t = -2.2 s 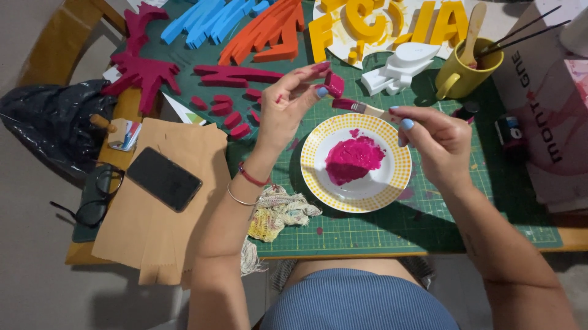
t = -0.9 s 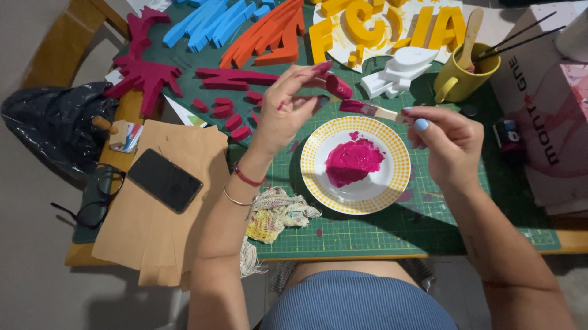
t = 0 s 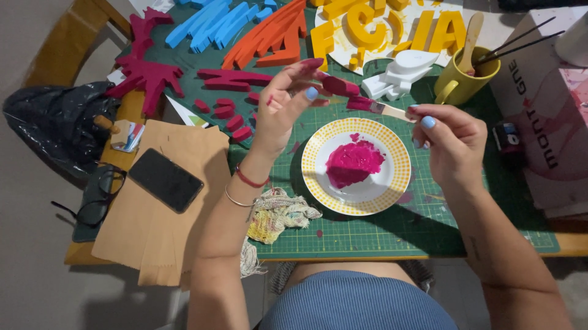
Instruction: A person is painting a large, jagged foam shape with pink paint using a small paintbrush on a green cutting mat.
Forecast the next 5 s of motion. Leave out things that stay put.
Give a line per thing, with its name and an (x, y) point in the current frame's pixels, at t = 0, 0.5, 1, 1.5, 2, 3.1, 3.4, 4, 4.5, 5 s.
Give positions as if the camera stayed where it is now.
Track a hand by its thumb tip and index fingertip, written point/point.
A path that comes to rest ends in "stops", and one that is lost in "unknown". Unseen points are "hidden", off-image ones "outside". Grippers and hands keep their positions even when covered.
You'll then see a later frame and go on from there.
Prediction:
small pink foam piece: (340, 87) (340, 88) (338, 86) (334, 98) (331, 113) (341, 84) (342, 83) (344, 86) (343, 88) (347, 90)
small flat paintbrush with wooden handle: (390, 111) (389, 110) (387, 112) (392, 118) (384, 122) (386, 102) (386, 102) (382, 106) (397, 101) (399, 98)
left hand: (315, 90)/(316, 62) (316, 89)/(315, 61) (318, 92)/(316, 60) (315, 100)/(318, 62) (319, 110)/(322, 66) (329, 98)/(321, 67) (328, 97)/(322, 67) (330, 99)/(323, 68) (330, 99)/(324, 69) (334, 102)/(326, 65)
right hand: (426, 119)/(416, 109) (425, 118)/(415, 109) (423, 119)/(413, 109) (430, 120)/(420, 112) (421, 123)/(410, 116) (419, 120)/(410, 106) (418, 126)/(409, 113) (415, 125)/(403, 112) (430, 116)/(425, 101) (433, 110)/(427, 97)

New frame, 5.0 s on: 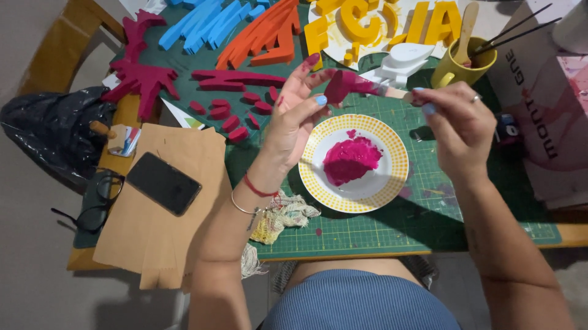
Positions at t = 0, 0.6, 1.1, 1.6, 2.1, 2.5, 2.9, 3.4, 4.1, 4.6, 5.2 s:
small pink foam piece: (339, 86) (339, 87) (343, 92) (329, 76) (329, 76) (329, 82) (338, 92) (332, 92) (332, 91) (337, 85) (329, 90)
small flat paintbrush with wooden handle: (391, 93) (395, 92) (402, 88) (387, 95) (386, 92) (387, 99) (375, 105) (398, 90) (380, 107) (369, 111) (353, 116)
left hand: (326, 99)/(317, 61) (325, 97)/(314, 58) (329, 103)/(319, 60) (317, 92)/(306, 60) (316, 91)/(298, 58) (318, 92)/(295, 57) (326, 104)/(309, 58) (323, 101)/(303, 57) (323, 102)/(306, 54) (328, 101)/(326, 72) (319, 98)/(295, 51)
right hand: (426, 104)/(420, 90) (430, 102)/(421, 89) (438, 98)/(428, 87) (419, 110)/(415, 89) (415, 109)/(407, 97) (418, 111)/(409, 100) (408, 114)/(396, 106) (422, 99)/(419, 85) (404, 124)/(401, 118) (397, 129)/(389, 122) (369, 136)/(362, 135)

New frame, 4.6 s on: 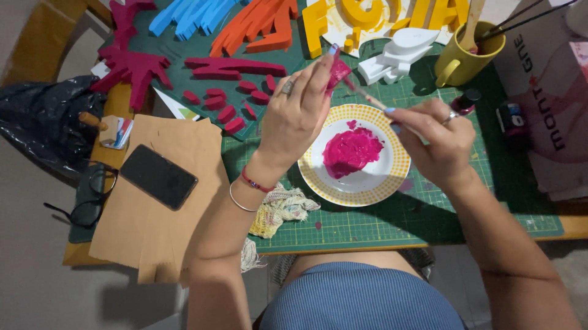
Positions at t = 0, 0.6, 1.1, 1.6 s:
small pink foam piece: (339, 72) (330, 78) (321, 76) (327, 87)
small flat paintbrush with wooden handle: (372, 101) (356, 106) (363, 113) (370, 139)
left hand: (329, 89)/(328, 59) (319, 86)/(294, 36) (309, 82)/(282, 36) (311, 91)/(304, 61)
right hand: (402, 120)/(393, 112) (372, 127)/(365, 126) (383, 127)/(378, 121) (383, 125)/(379, 130)

